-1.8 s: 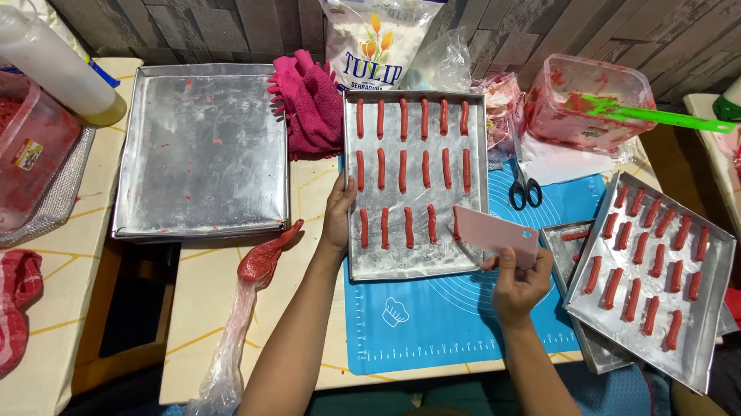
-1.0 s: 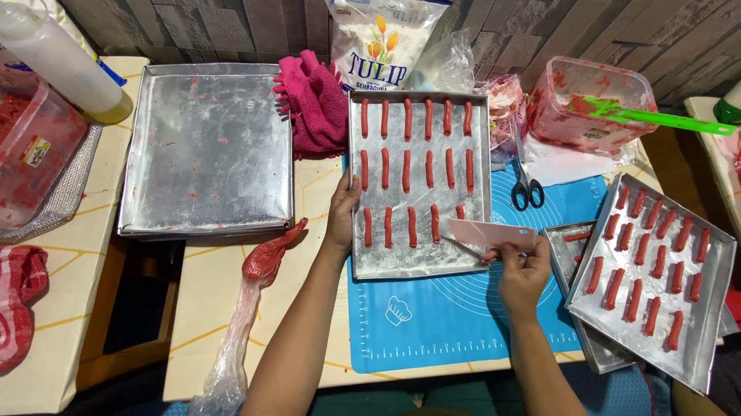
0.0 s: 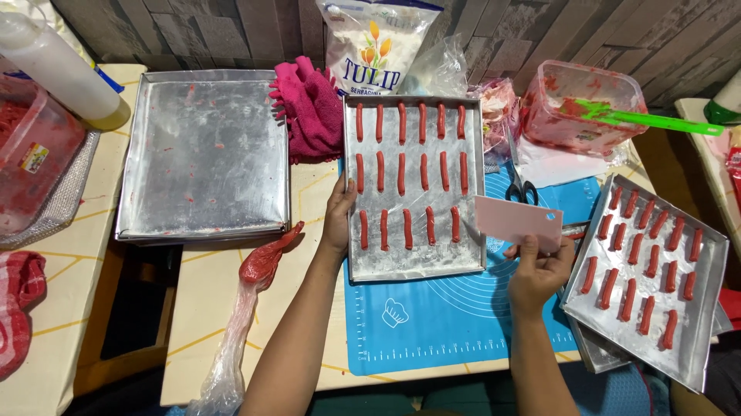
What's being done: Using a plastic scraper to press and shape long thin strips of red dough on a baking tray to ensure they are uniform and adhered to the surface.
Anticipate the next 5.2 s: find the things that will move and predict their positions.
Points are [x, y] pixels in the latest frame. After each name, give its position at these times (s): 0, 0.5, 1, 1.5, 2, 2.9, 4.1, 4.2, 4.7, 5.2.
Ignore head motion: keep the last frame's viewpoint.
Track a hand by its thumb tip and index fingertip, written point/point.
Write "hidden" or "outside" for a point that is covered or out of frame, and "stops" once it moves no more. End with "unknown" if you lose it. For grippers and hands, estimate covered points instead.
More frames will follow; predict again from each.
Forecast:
pink plastic scraper: [518, 223] [465, 218] [452, 219] [454, 220] [459, 216] [482, 191] [485, 177] [490, 176] [494, 178] [486, 179]
right hand: [532, 235]/[539, 237] [471, 218]/[484, 222] [480, 229]/[480, 225] [493, 238]/[486, 227] [495, 229]/[486, 218] [504, 190]/[500, 192] [511, 189]/[508, 181] [513, 187]/[511, 177] [517, 187]/[515, 176] [513, 188]/[508, 180]

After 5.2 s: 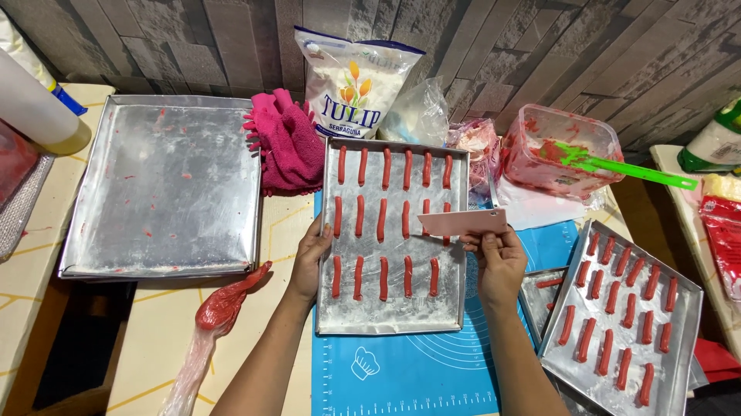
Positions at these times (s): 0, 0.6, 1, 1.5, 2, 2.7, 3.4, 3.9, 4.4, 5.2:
pink plastic scraper: [462, 222] [415, 271] [412, 267] [417, 264] [435, 244] [439, 232] [473, 221] [511, 210] [472, 213] [402, 301]
metal baking tray with red dough strips: [393, 235] [392, 232] [394, 232] [394, 232] [392, 232] [391, 233] [391, 233] [394, 238] [410, 294] [398, 298]
left hand: [331, 228]/[334, 202] [335, 228]/[337, 201] [334, 229]/[336, 202] [336, 227]/[338, 200] [335, 222]/[336, 193] [335, 219]/[336, 190] [335, 219]/[336, 190] [331, 232]/[331, 205] [360, 262]/[358, 235] [324, 241]/[324, 238]
right hand: [489, 233]/[485, 225] [431, 266]/[435, 280] [428, 263]/[435, 276] [435, 259]/[440, 270] [457, 246]/[460, 251] [455, 241]/[460, 243] [482, 236]/[484, 224] [525, 223]/[525, 226] [489, 219]/[487, 214] [414, 298]/[426, 289]

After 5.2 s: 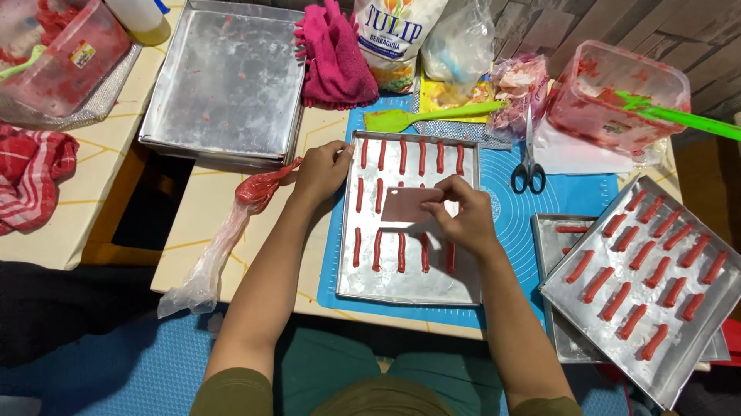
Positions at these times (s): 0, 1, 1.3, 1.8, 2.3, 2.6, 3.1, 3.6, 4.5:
pink plastic scraper: [410, 205] [405, 202] [410, 200] [413, 194] [417, 188] [395, 204] [404, 204] [423, 285] [373, 264]
left hand: [350, 149]/[351, 150] [350, 144]/[344, 134] [349, 143]/[345, 134] [351, 142]/[345, 135] [351, 143]/[346, 135] [351, 142]/[346, 135] [355, 139]/[366, 151] [349, 147]/[346, 126] [348, 144]/[353, 130]
right hand: [422, 204]/[433, 196] [418, 201]/[425, 195] [422, 199]/[434, 194] [429, 193]/[443, 187] [435, 190]/[449, 183] [412, 204]/[424, 202] [419, 200]/[433, 195] [440, 289]/[450, 290] [394, 267]/[398, 267]

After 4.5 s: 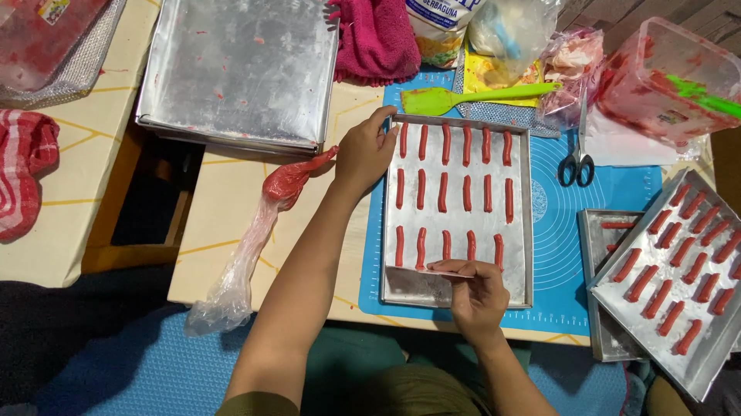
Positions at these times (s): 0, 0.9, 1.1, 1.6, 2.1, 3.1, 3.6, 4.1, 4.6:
pink plastic scraper: [431, 272] [450, 264] [445, 265] [464, 258] [452, 264] [444, 254] [453, 254] [434, 259] [457, 267]
right hand: [455, 275]/[461, 276] [471, 267]/[493, 266] [465, 275]/[491, 271] [479, 282]/[504, 284] [461, 287]/[488, 286] [445, 270]/[459, 290] [458, 269]/[472, 287] [434, 273]/[451, 274] [461, 288]/[474, 292]

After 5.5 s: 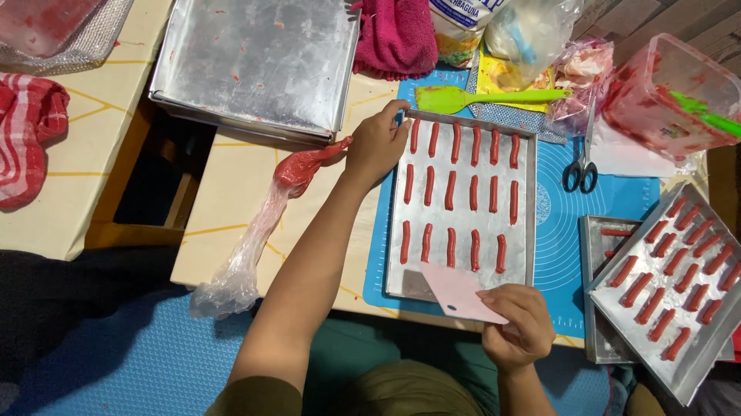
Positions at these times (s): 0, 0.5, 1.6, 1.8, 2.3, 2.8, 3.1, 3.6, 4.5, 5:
pink plastic scraper: [461, 294] [438, 280] [436, 273] [446, 272] [469, 256] [479, 200] [461, 208] [446, 207] [451, 196] [475, 199]
right hand: [493, 313]/[488, 302] [461, 279]/[454, 283] [464, 276]/[452, 277] [472, 274]/[469, 276] [491, 267]/[496, 261] [504, 200]/[506, 204] [466, 204]/[466, 207] [464, 208]/[464, 206] [468, 195]/[474, 193] [491, 194]/[496, 195]

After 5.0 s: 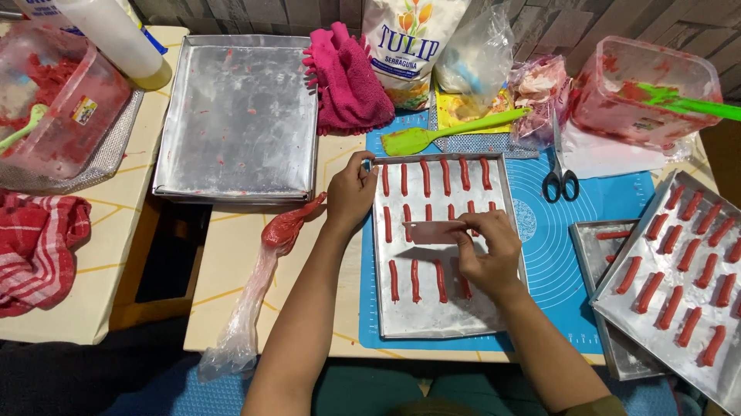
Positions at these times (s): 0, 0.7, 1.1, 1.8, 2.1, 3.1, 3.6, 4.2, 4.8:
pink plastic scraper: [438, 232] [513, 189] [536, 151] [508, 173] [484, 176] [476, 183] [471, 186] [452, 199] [455, 196]
left hand: [373, 169]/[373, 159] [373, 169]/[370, 154] [379, 183]/[379, 170] stops
right hand: [452, 225]/[457, 225] [542, 194]/[554, 190] [553, 151]/[569, 139] [523, 173]/[535, 165] [502, 182]/[512, 173] [498, 191]/[503, 178] [496, 190]/[500, 181] [476, 198]/[481, 197] [476, 194]/[484, 191]

